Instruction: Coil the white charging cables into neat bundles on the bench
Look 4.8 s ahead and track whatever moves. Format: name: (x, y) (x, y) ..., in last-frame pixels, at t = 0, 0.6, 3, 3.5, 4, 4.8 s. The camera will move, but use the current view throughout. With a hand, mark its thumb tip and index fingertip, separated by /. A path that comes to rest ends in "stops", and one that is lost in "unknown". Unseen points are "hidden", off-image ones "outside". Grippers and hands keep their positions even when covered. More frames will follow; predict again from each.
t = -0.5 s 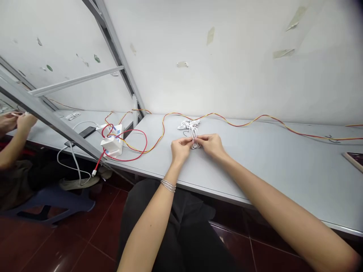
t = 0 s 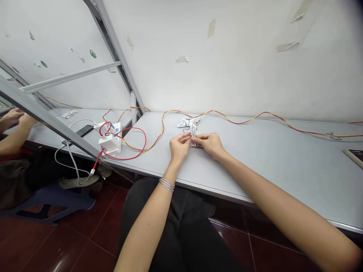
white charging cable bundle: (193, 135) (193, 135) (199, 128) (197, 131) (198, 133) (195, 134)
left hand: (192, 139)/(191, 134) (193, 139)/(192, 134) (232, 151)/(232, 153) unknown
right hand: (189, 139)/(191, 139) (190, 137)/(191, 145) (195, 133)/(196, 141) (193, 135)/(194, 137) (191, 138)/(196, 141) (199, 130)/(202, 134)

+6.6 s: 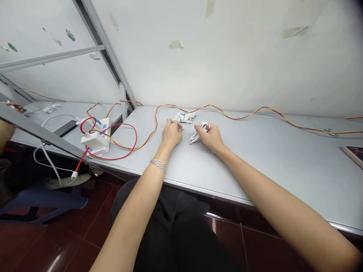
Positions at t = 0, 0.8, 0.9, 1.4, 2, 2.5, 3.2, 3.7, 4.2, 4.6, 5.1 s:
thin twist tie: (181, 128) (187, 128) (191, 130) (195, 131) hidden hidden hidden hidden hidden hidden hidden
left hand: (181, 129)/(182, 129) (192, 129)/(192, 129) (194, 131)/(194, 131) (196, 134)/(197, 133) (198, 131)/(196, 130) (201, 130)/(194, 130) (201, 133)/(200, 126) (204, 134)/(204, 134) (204, 137)/(205, 137) (202, 139)/(205, 138) (199, 138)/(198, 141)

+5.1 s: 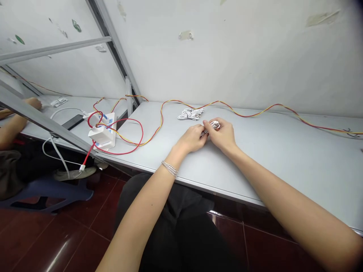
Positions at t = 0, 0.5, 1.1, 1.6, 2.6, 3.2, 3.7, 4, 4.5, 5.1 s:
white charging cable bundle: (210, 128) (198, 117) (198, 119) (200, 120) (197, 120) (195, 120) (195, 121) stops
left hand: (207, 135)/(206, 138) (202, 120)/(202, 125) (199, 120)/(204, 123) (203, 121)/(202, 126) (204, 124)/(201, 127) (201, 125)/(198, 129) (201, 123)/(201, 125) (201, 124)/(202, 124) (203, 124)/(201, 128) (201, 124)/(199, 129)
right hand: (204, 121)/(208, 127) (201, 120)/(202, 124) (198, 126)/(200, 128) (201, 127)/(203, 128) (202, 128)/(204, 129) (198, 126)/(202, 129) (194, 135)/(193, 136) (195, 132)/(195, 136) (199, 130)/(198, 135) (201, 129)/(200, 134)

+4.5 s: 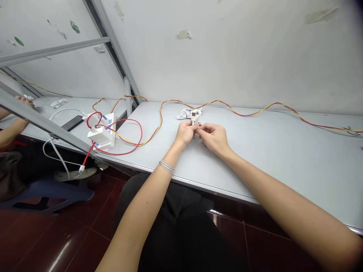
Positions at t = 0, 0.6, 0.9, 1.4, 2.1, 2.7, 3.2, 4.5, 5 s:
right hand: (198, 130)/(197, 134) (200, 129)/(199, 134) (198, 130)/(197, 133) (199, 128)/(198, 129) (201, 121)/(204, 133) (203, 124)/(206, 132) (203, 123)/(208, 132) (202, 118)/(205, 131) (200, 118)/(205, 128)

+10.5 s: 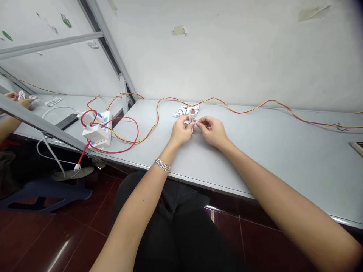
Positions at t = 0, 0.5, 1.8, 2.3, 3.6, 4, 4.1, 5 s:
white charging cable bundle: (192, 121) (191, 120) (196, 124) (198, 129) (198, 120) (192, 123) (193, 122) (212, 118)
left hand: (197, 123)/(195, 120) (195, 121)/(194, 119) (199, 121)/(199, 121) (194, 126)/(202, 123) (199, 126)/(198, 120) (205, 130)/(197, 111) (204, 129)/(197, 114) (185, 125)/(184, 114)
right hand: (196, 124)/(198, 126) (198, 121)/(198, 123) (198, 120)/(200, 125) (200, 122)/(201, 125) (197, 120)/(199, 125) (195, 121)/(198, 126) (196, 120)/(198, 125) (218, 119)/(218, 119)

